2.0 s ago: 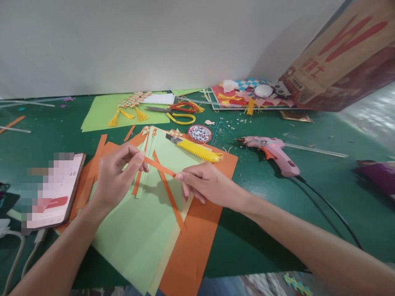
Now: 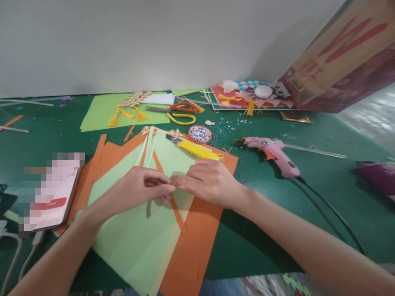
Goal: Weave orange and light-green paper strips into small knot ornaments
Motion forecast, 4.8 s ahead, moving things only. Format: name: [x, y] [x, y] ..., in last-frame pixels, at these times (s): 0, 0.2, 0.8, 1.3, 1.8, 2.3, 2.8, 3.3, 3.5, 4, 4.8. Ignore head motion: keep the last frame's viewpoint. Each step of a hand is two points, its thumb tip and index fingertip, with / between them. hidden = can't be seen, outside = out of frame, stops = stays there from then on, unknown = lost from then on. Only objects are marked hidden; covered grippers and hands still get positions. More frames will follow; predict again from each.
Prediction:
orange paper strip: [173, 184] [168, 183] [173, 188] [174, 183] [174, 180] [178, 180] [184, 175] [187, 169] [187, 169] [184, 170] [184, 170]
left hand: [176, 188]/[172, 196] [174, 184]/[170, 198] [176, 186]/[178, 202] [177, 191]/[181, 205] [178, 187]/[180, 206] [178, 186]/[176, 212] [180, 191]/[175, 219] [182, 191]/[189, 223] [182, 192]/[191, 222] [182, 192]/[184, 225] [183, 195]/[186, 224]
right hand: [178, 183]/[178, 181] [177, 182]/[172, 179] [176, 180]/[181, 192] [178, 178]/[184, 181] [172, 183]/[183, 186] [175, 190]/[173, 183] [177, 189]/[182, 188] [176, 180]/[190, 185] [175, 178]/[191, 183] [169, 187]/[187, 190] [169, 190]/[184, 193]

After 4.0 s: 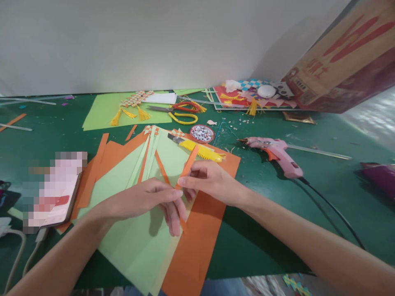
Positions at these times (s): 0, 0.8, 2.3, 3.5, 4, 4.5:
orange paper strip: [186, 169] [186, 169] [180, 189] [186, 174] stops
left hand: [184, 191]/[186, 224] [186, 194]/[188, 223] [185, 196]/[189, 228] [185, 184]/[190, 205] [188, 189]/[189, 212] [185, 191]/[185, 219]
right hand: [172, 186]/[190, 189] [172, 189]/[187, 192] [186, 167]/[201, 176] [181, 170]/[189, 175] [179, 169]/[190, 173] [183, 164]/[195, 171]

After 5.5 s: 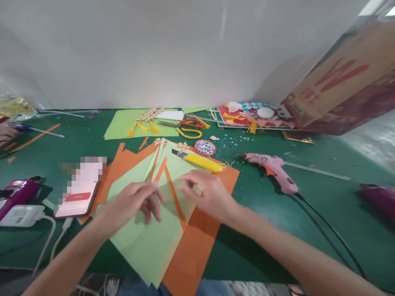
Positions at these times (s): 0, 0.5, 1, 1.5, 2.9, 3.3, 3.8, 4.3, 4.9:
orange paper strip: [159, 173] [163, 196] [162, 209] stops
orange paper strip: [175, 198] [175, 198] [175, 198] [182, 179] [188, 189] [148, 167] [131, 196] [132, 192] [133, 192]
yellow utility knife: [200, 161] [200, 161] [200, 161] [200, 161] [200, 161] [200, 161] [200, 161] [191, 161] [182, 166]
left hand: [161, 183]/[163, 203] [172, 204]/[168, 212] [164, 169]/[169, 169] [171, 165]/[172, 173] [190, 186]/[180, 198] [181, 182]/[177, 186] [179, 184]/[177, 188] stops
right hand: [180, 185]/[178, 182] [183, 189]/[178, 186] [183, 186]/[182, 186] [184, 183]/[180, 180] [202, 166]/[187, 150] [191, 173]/[186, 171] [190, 174]/[186, 177] [196, 165]/[193, 159] [185, 170]/[182, 164]

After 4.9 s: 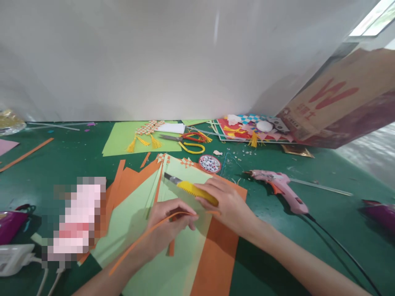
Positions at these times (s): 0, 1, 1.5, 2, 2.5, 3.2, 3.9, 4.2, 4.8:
orange paper strip: [147, 234] [144, 230] [150, 231] [159, 231] [153, 231] [151, 218] [145, 220] stops
yellow utility knife: [194, 190] [173, 157] stops
scissors with red and yellow handles: [181, 139] [180, 140] [189, 128] [222, 196] [223, 209] stops
left hand: [196, 216]/[194, 221] [192, 210]/[189, 215] [196, 215]/[192, 221] [194, 219]/[200, 223] [192, 212]/[194, 218] [190, 209]/[191, 212] [186, 208]/[189, 210] [187, 209]/[189, 210] [191, 208]/[192, 210]
right hand: [198, 195]/[193, 187] [190, 146]/[183, 139] [201, 132]/[196, 119] [219, 204]/[214, 180] [221, 221]/[212, 193] [221, 212]/[218, 189] [230, 204]/[216, 192] [224, 207]/[216, 190] [217, 216]/[213, 186]

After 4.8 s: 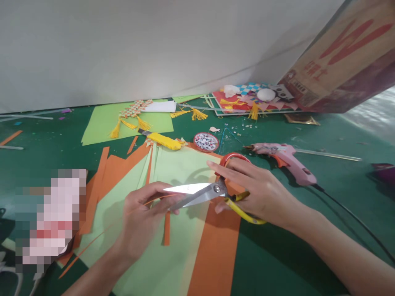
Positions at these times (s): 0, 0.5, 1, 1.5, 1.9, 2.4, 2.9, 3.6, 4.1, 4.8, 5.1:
orange paper strip: [125, 215] [125, 215] [126, 215] [126, 216] [129, 221] [140, 214] [142, 209] [153, 198] [140, 189] [137, 188] [141, 192]
left hand: [181, 195]/[182, 197] [181, 196]/[184, 198] [179, 197]/[182, 199] [179, 195]/[183, 199] [179, 199]/[186, 202] [181, 196]/[185, 197] [175, 199]/[184, 200] [175, 197]/[183, 199] [176, 189]/[177, 180] [167, 184]/[167, 186] [171, 186]/[174, 190]
right hand: [213, 200]/[207, 166] [211, 197]/[203, 169] [213, 195]/[204, 170] [216, 197]/[210, 164] [210, 203]/[204, 168] [214, 195]/[208, 169] [221, 189]/[208, 172] [219, 191]/[208, 174] unknown

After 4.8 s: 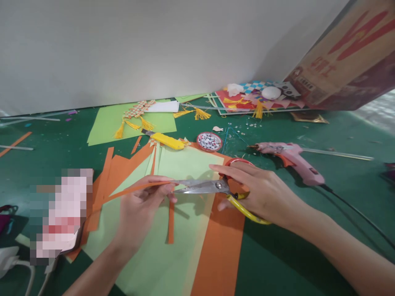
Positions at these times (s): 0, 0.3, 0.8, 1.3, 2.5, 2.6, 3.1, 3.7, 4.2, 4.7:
orange paper strip: [142, 187] [146, 191] [148, 192] [149, 192] [166, 192] [169, 192] [175, 192] [164, 195] [159, 197] [160, 197]
scissors with red and yellow handles: [219, 186] [217, 187] [216, 190] [216, 190] [221, 178] [221, 179] [216, 186] [217, 191] [216, 194] [216, 194]
left hand: [171, 183]/[171, 185] [175, 186]/[178, 189] [176, 190]/[183, 192] [177, 190]/[183, 192] [185, 190]/[184, 195] [188, 192]/[188, 197] [187, 192]/[190, 197] [179, 193]/[185, 196] [181, 193]/[187, 197] [174, 198]/[187, 196]
right hand: [215, 197]/[209, 168] [214, 198]/[207, 169] [213, 202]/[207, 171] [213, 203]/[207, 172] [215, 193]/[211, 170] [212, 195]/[209, 176] [219, 196]/[206, 184] [211, 205]/[210, 179] [210, 209]/[206, 184] [211, 208]/[205, 183]

